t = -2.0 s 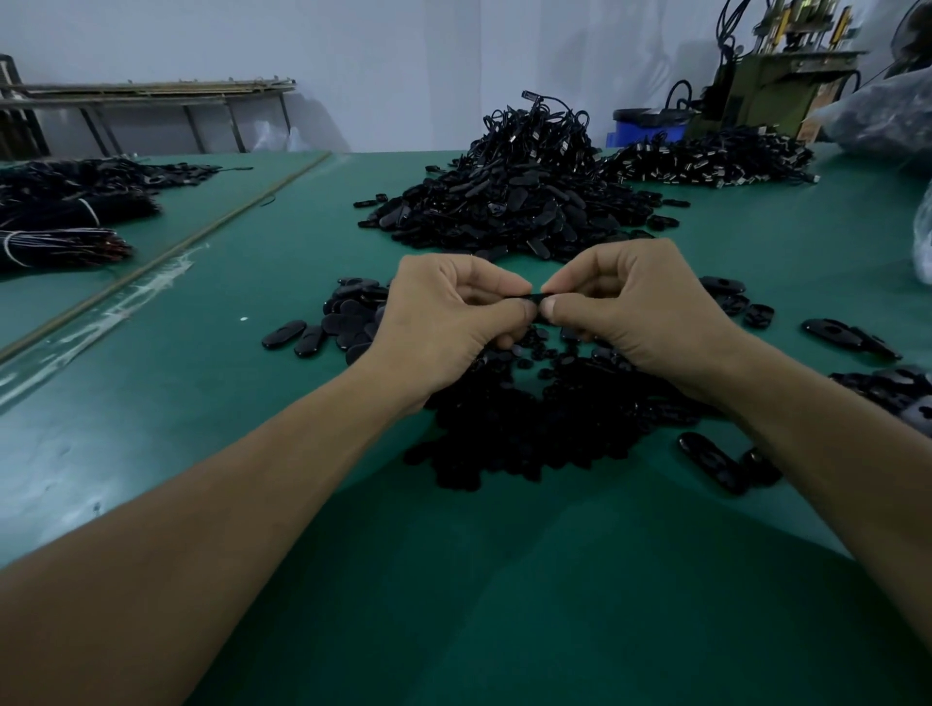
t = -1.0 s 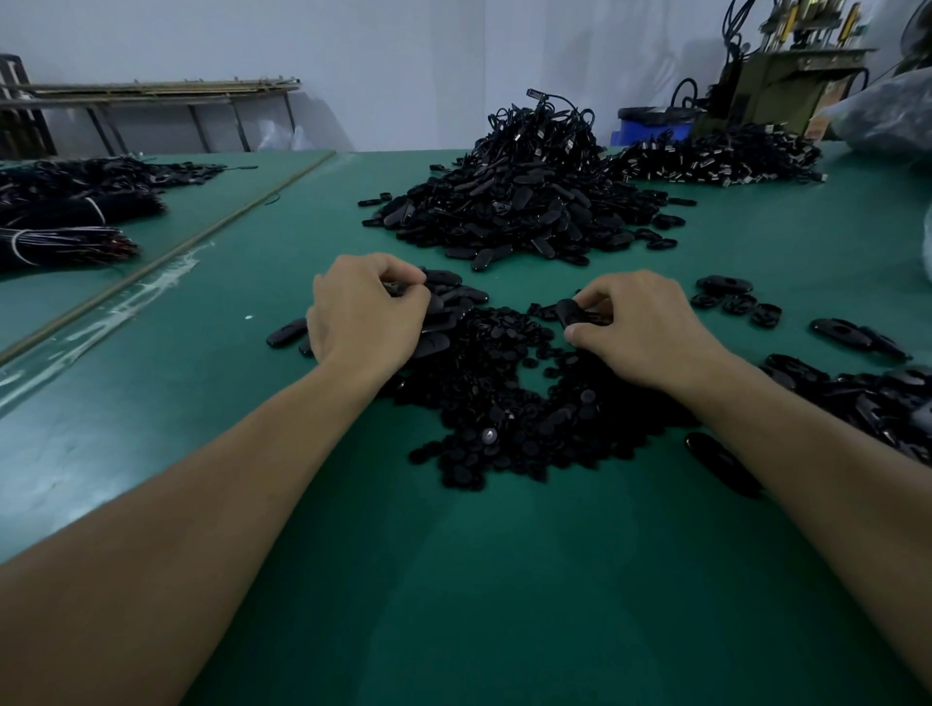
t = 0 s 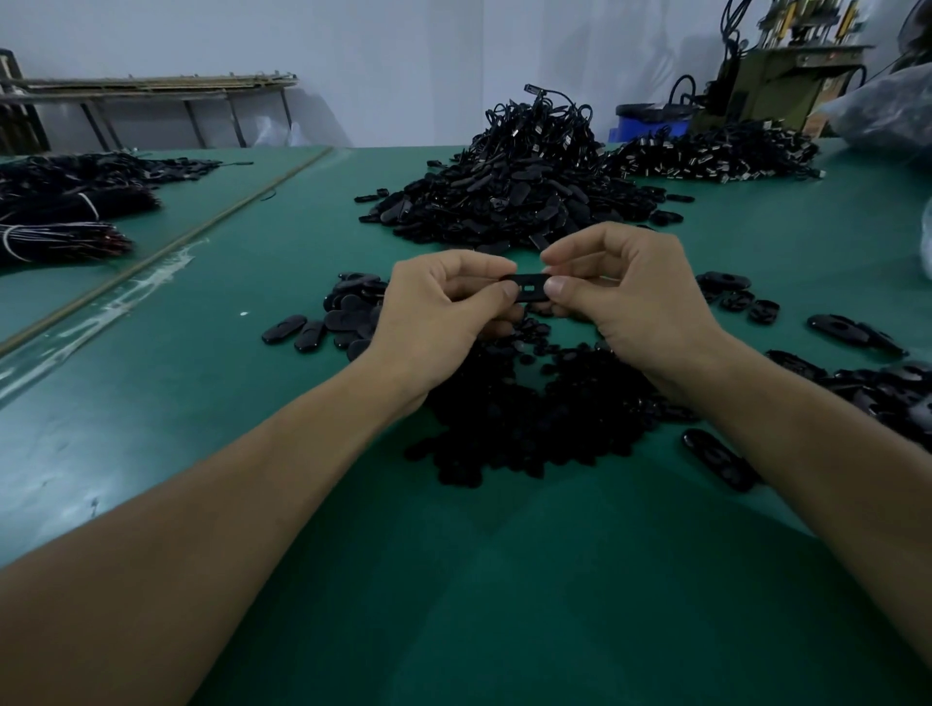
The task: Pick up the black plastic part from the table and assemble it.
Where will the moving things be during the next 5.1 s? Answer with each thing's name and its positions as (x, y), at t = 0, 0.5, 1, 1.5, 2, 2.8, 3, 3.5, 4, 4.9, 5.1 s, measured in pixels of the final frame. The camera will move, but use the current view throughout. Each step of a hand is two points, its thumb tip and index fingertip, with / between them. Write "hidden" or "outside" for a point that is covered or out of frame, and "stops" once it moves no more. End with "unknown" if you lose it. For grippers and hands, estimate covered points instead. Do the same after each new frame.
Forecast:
black oval plastic shell: (530, 287) (505, 285) (508, 288) (505, 288) (516, 292) (522, 291) (519, 294) (519, 313) (524, 295) (498, 290) (515, 285)
small black plastic button: hidden hidden hidden (548, 310) (549, 294) (534, 293) hidden hidden hidden hidden hidden
left hand: (511, 291)/(511, 276) (488, 284)/(493, 270) (491, 286)/(495, 274) (488, 285)/(493, 275) (501, 292)/(503, 278) (524, 303)/(519, 283) (520, 311)/(516, 288) (521, 336)/(527, 308) (524, 312)/(531, 284) (503, 295)/(495, 282) (516, 296)/(506, 280)
right hand: (549, 282)/(548, 262) (530, 338)/(533, 344) (566, 298)/(535, 293) (551, 313)/(546, 312) (548, 300)/(569, 286) (535, 292)/(559, 288) (529, 299)/(555, 296) (536, 315)/(555, 308) (539, 296)/(577, 296) (527, 288)/(524, 286) (531, 291)/(526, 276)

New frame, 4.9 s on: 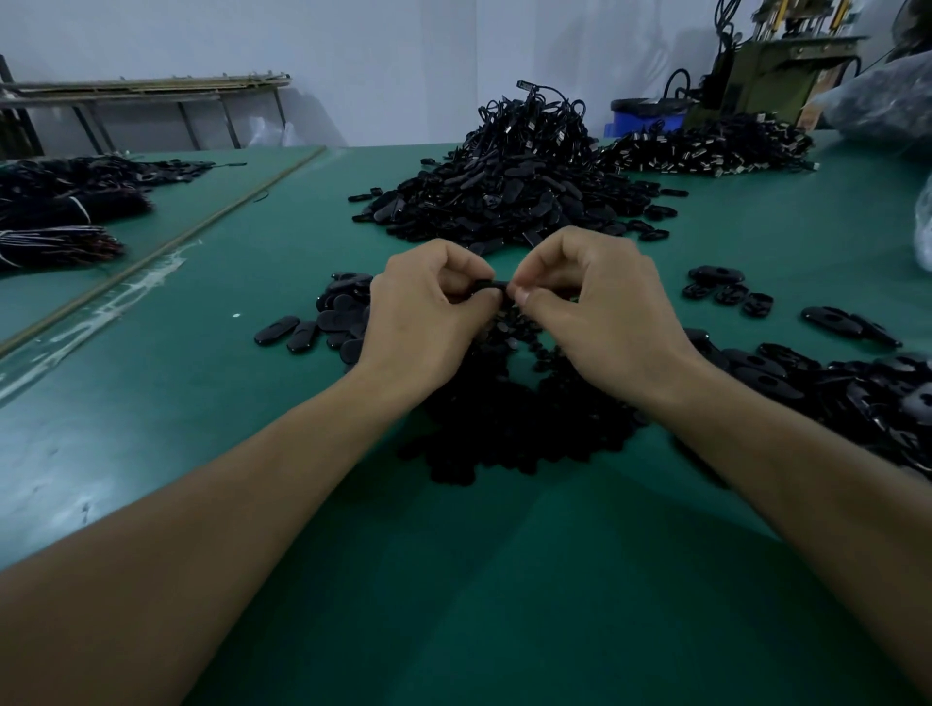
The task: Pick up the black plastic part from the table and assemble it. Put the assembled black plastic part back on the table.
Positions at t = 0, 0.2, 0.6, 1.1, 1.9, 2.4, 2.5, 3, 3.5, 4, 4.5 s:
black oval plastic shell: (489, 288) (507, 283) (515, 291) (519, 298) (517, 286) (515, 287) (518, 285) (412, 278) hidden hidden hidden
black oval plastic shell: hidden hidden hidden hidden hidden hidden hidden (586, 291) (569, 288) (517, 283) (515, 252)
left hand: (495, 293)/(486, 280) (508, 293)/(497, 277) (516, 306)/(508, 286) (515, 309)/(510, 287) (513, 302)/(501, 289) (509, 302)/(501, 289) (505, 293)/(495, 281) (422, 271)/(428, 261) (424, 269)/(434, 266) (496, 274)/(508, 268) (513, 273)/(507, 263)
right hand: (518, 285)/(515, 283) (522, 288)/(517, 273) (527, 302)/(530, 292) (529, 304)/(531, 296) (528, 298)/(530, 291) (526, 296)/(528, 288) (533, 280)/(523, 274) (592, 312)/(607, 331) (582, 276)/(587, 304) (532, 279)/(517, 276) (517, 284)/(523, 276)

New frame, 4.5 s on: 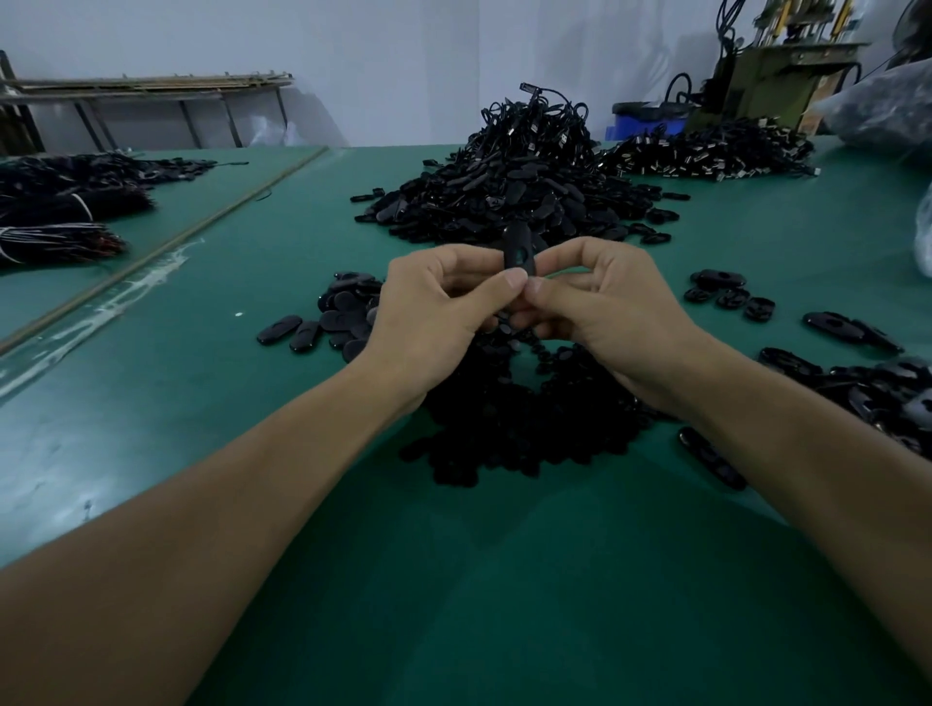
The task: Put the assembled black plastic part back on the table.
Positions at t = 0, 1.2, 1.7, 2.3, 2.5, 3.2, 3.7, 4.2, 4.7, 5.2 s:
black oval plastic shell: (518, 253) (499, 287) (501, 290) (501, 291) (503, 290) (510, 285) (509, 284) (488, 283) (512, 293) (512, 291)
small black plastic button: hidden (531, 300) (532, 297) (538, 284) (536, 281) (523, 281) hidden hidden hidden hidden
left hand: (516, 275)/(510, 265) (481, 287)/(487, 269) (485, 288)/(494, 274) (487, 289)/(495, 274) (488, 287)/(498, 273) (512, 295)/(513, 273) (513, 294)/(515, 272) (506, 292)/(507, 269) (518, 305)/(516, 281) (517, 309)/(513, 285)
right hand: (520, 286)/(526, 278) (525, 307)/(522, 283) (526, 303)/(521, 290) (535, 295)/(535, 281) (538, 284)/(534, 281) (525, 281)/(529, 276) (524, 287)/(527, 280) (519, 293)/(502, 273) (527, 295)/(527, 286) (524, 295)/(527, 294)

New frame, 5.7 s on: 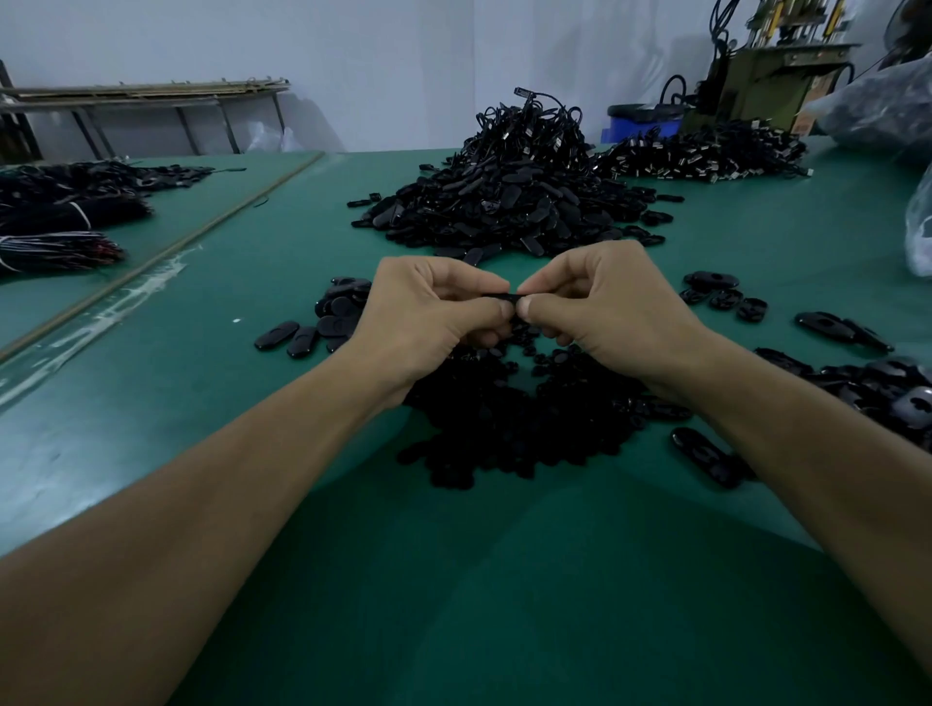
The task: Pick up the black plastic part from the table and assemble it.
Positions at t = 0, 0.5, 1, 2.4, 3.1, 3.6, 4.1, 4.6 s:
black oval plastic shell: (508, 297) (405, 275) hidden hidden hidden hidden hidden hidden
left hand: (507, 316)/(502, 299) (415, 264)/(425, 249) (407, 275)/(418, 267) (472, 277)/(482, 263) (470, 288)/(479, 272) (472, 287)/(478, 274) (476, 291)/(483, 276) (496, 299)/(501, 281)
right hand: (518, 303)/(518, 302) (575, 315)/(586, 303) (590, 324)/(578, 314) (517, 320)/(519, 325) (535, 336)/(514, 334) (528, 322)/(536, 333) (521, 299)/(518, 275) (524, 302)/(526, 292)

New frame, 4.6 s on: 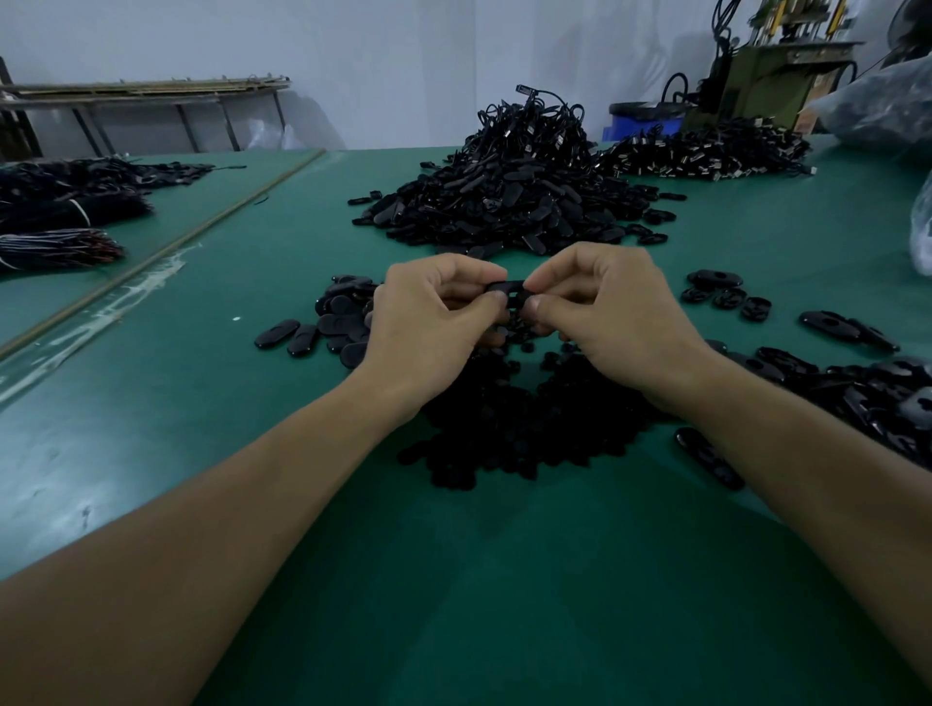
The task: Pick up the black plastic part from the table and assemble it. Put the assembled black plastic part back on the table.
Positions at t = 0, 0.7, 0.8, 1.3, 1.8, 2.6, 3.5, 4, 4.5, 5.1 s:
black oval plastic shell: (505, 291) (496, 301) (494, 293) (499, 287) (507, 297) (477, 289) (397, 278) hidden hidden hidden
black oval plastic shell: hidden hidden hidden hidden hidden hidden hidden hidden (558, 295) (526, 291)
left hand: (498, 297)/(503, 279) (505, 317)/(512, 293) (502, 310)/(507, 289) (509, 296)/(509, 280) (511, 312)/(509, 286) (477, 292)/(481, 275) (414, 269)/(414, 254) (433, 272)/(444, 272) (503, 291)/(503, 281) (505, 290)/(516, 286)
right hand: (527, 301)/(528, 290) (520, 308)/(508, 300) (516, 303)/(502, 292) (519, 289)/(509, 273) (520, 303)/(522, 299) (552, 309)/(530, 293) (601, 303)/(568, 299) (581, 316)/(591, 350) (548, 290)/(561, 302) (546, 290)/(540, 295)

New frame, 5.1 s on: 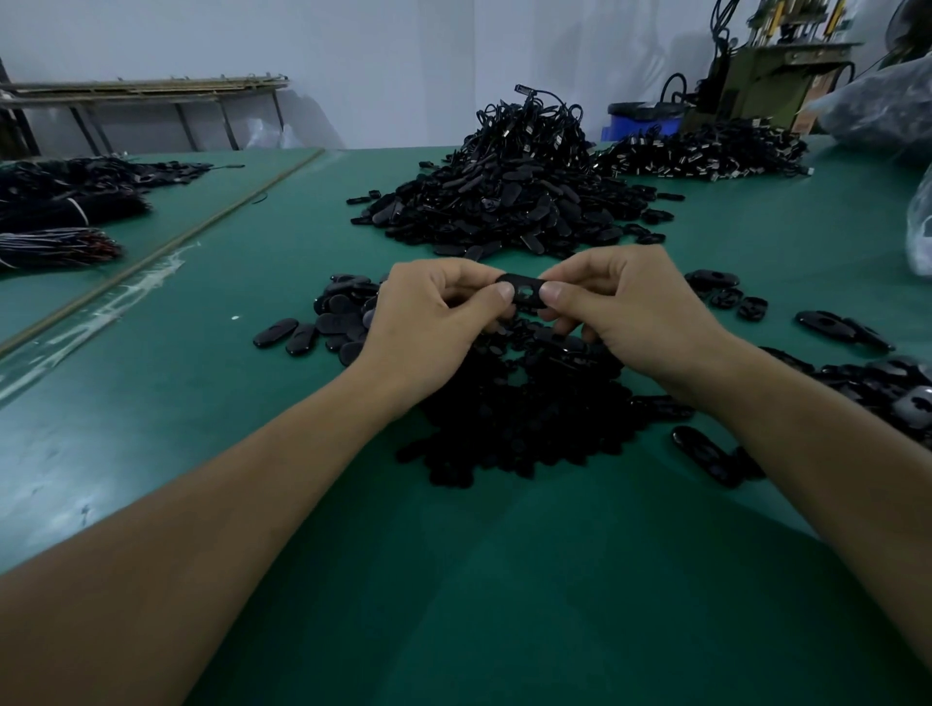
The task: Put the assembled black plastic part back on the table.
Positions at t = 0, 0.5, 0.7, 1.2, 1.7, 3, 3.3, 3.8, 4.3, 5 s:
black oval plastic shell: (524, 290) (519, 282) (513, 285) (523, 275) (499, 290) (510, 293) (512, 295) (507, 295) (500, 290) (514, 297)
left hand: (503, 289)/(514, 285) (496, 267)/(503, 276) (493, 290)/(498, 271) (506, 278)/(510, 283) (482, 283)/(485, 272) (510, 302)/(514, 281) (515, 307)/(520, 284) (511, 315)/(518, 286) (504, 303)/(508, 287) (513, 304)/(512, 282)
right hand: (544, 289)/(538, 294) (530, 295)/(530, 282) (530, 303)/(533, 285) (531, 270)/(533, 315) (508, 358)/(516, 363) (525, 294)/(522, 290) (528, 295)/(527, 290) (523, 298)/(521, 293) (521, 298)/(508, 288) (529, 298)/(526, 293)

